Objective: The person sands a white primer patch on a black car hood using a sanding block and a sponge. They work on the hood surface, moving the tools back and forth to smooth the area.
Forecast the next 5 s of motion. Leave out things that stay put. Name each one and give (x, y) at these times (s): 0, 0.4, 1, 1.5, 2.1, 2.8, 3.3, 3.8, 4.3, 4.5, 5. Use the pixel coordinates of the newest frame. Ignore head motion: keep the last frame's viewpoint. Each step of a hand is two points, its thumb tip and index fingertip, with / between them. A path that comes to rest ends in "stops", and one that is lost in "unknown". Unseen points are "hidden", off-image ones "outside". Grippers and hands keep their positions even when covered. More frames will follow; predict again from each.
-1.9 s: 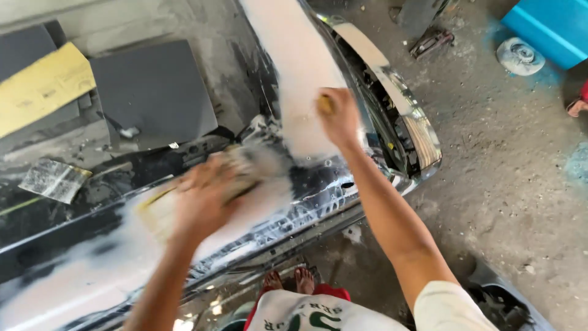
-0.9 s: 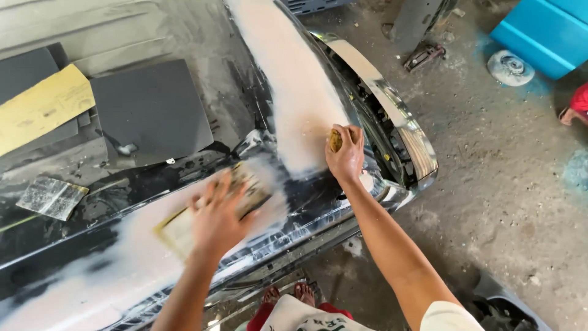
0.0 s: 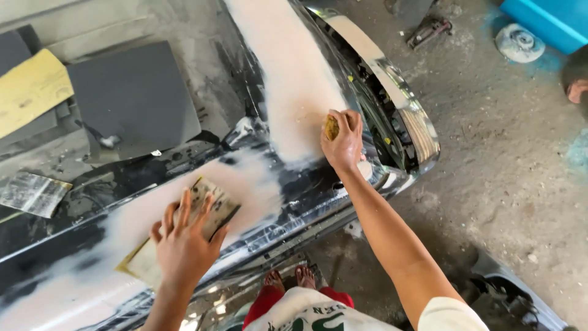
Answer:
white sanding block with yellow sandpaper: (180, 234) (168, 234) (238, 213) (263, 220) (230, 226) (252, 234) (262, 229) (241, 240) (234, 238) (230, 244) (257, 226)
left hand: (233, 224)/(220, 195) (231, 222)/(217, 192) (282, 218)/(276, 186) (295, 226)/(295, 198) (274, 226)/(269, 201) (283, 225)/(284, 205) (292, 228)/(293, 208) (274, 234)/(281, 219) (265, 234)/(275, 215) (264, 234)/(270, 219) (286, 223)/(291, 205)

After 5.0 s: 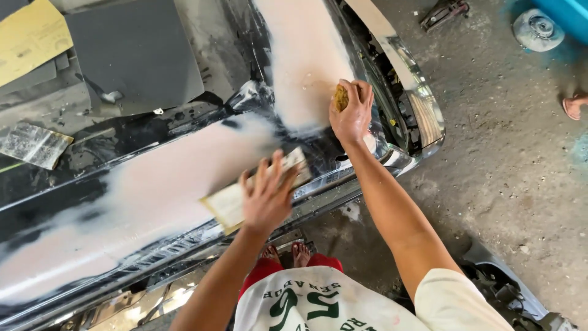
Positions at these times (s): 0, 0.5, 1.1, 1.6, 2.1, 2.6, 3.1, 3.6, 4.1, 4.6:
white sanding block with yellow sandpaper: (257, 189) (250, 193) (235, 205) (227, 201) (162, 216) (163, 189) (193, 171) (178, 173) (166, 166) (199, 151)
small yellow-brown sponge: (341, 97) (341, 99) (343, 99) (341, 98) (263, 102) (174, 160) (288, 118) (290, 121) (292, 119) (295, 121)
left hand: (286, 189)/(292, 170) (279, 191)/(289, 175) (256, 205)/(273, 186) (243, 205)/(268, 180) (211, 214)/(202, 193) (198, 189)/(189, 176) (232, 181)/(223, 146) (226, 182)/(221, 150) (211, 179)/(209, 146) (240, 164)/(238, 132)
right hand: (334, 97)/(342, 84) (335, 99)/(341, 85) (339, 96)/(342, 85) (338, 97)/(340, 84) (257, 111)/(242, 107) (175, 150)/(176, 159) (278, 123)/(282, 105) (284, 119)/(286, 107) stops

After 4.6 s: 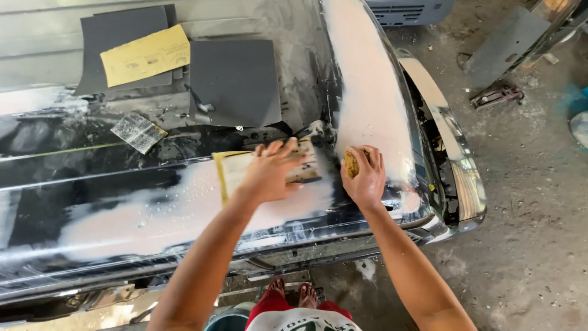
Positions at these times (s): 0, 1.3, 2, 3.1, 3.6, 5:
white sanding block with yellow sandpaper: (268, 169) (280, 165) (242, 182) (109, 202) stops
small yellow-brown sponge: (351, 164) (352, 163) (383, 161) (375, 158) (373, 158) (369, 161)
left hand: (295, 189)/(299, 161) (307, 187)/(314, 158) (276, 196)/(283, 165) (267, 208)/(266, 171) (342, 188)/(335, 147) (222, 196)/(195, 168)
right hand: (344, 161)/(348, 151) (347, 163)/(350, 151) (377, 154)/(382, 143) (368, 151)/(375, 143) (368, 152)/(374, 143) (361, 155)/(366, 146)

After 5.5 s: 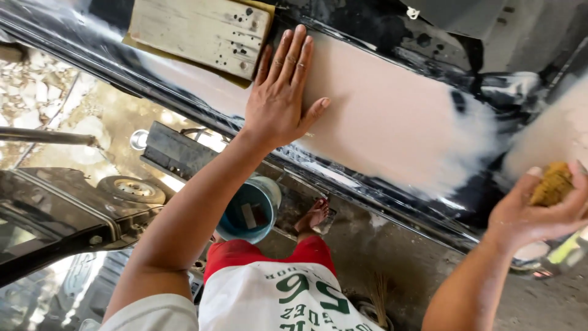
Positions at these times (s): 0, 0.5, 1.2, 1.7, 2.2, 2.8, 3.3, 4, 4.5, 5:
white sanding block with yellow sandpaper: (200, 33) (200, 33) outside outside outside outside outside outside outside outside
small yellow-brown sponge: (552, 185) (547, 183) (436, 136) (472, 147) outside (407, 23) (506, 156) (516, 166) (513, 162) (513, 158)
left hand: (331, 100)/(310, 42) (316, 122)/(322, 76) (131, 3)/outside (307, 120)/(351, 73) (258, 88)/(278, 50) (399, 140)/(417, 116) (245, 98)/(279, 42) (360, 148)/(418, 106) (147, 31)/outside (134, 1)/outside
right hand: (542, 170)/(571, 165) (535, 167)/(567, 164) (436, 123)/(455, 115) (460, 128)/(474, 119) outside outside/(382, 12) (503, 142)/(528, 145) (517, 154)/(541, 154) (513, 150)/(534, 153) (515, 145)/(537, 151)

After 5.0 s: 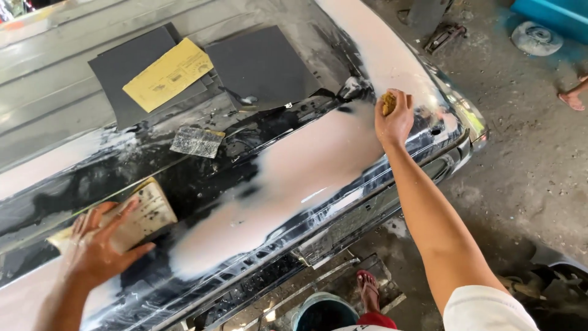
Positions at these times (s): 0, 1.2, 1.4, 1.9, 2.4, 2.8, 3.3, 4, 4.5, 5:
white sanding block with yellow sandpaper: (116, 225) (305, 149) (293, 173) (302, 150) (292, 164) (298, 166) (311, 144) (323, 133) (303, 157) (278, 164)
left hand: (154, 246)/(139, 197) (336, 162)/(328, 134) (329, 175)/(322, 146) (330, 163)/(326, 135) (330, 170)/(322, 144) (335, 170)/(328, 141) (342, 155)/(336, 129) (352, 145)/(347, 120) (338, 167)/(331, 139) (323, 166)/(314, 139)
right hand: (381, 100)/(389, 93) (382, 104)/(390, 95) (382, 103)/(389, 95) (379, 104)/(387, 96) (378, 104)/(386, 95) (377, 104)/(386, 96) (377, 104)/(386, 95) (393, 102)/(400, 95) (390, 102)/(398, 94) (385, 101)/(395, 93)

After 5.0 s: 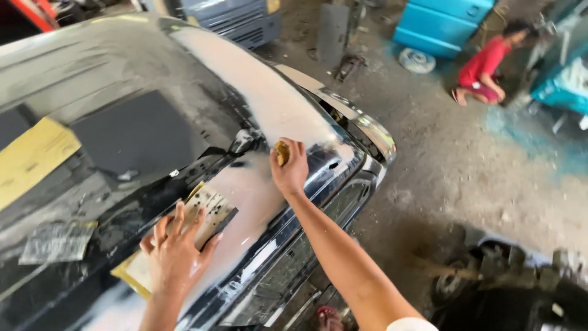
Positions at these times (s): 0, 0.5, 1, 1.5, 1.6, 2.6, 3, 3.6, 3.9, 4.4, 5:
white sanding block with yellow sandpaper: (176, 239) (177, 243) (205, 219) (214, 209) (196, 221) (164, 249) (194, 223) (198, 240) (216, 216) (221, 200) (210, 218)
left hand: (224, 231)/(209, 203) (221, 232)/(205, 208) (241, 223)/(229, 197) (243, 218)/(231, 192) (230, 230)/(219, 204) (208, 248)/(198, 218) (228, 226)/(218, 198) (236, 237)/(227, 210) (251, 217)/(239, 191) (252, 205)/(242, 182) (245, 223)/(234, 196)

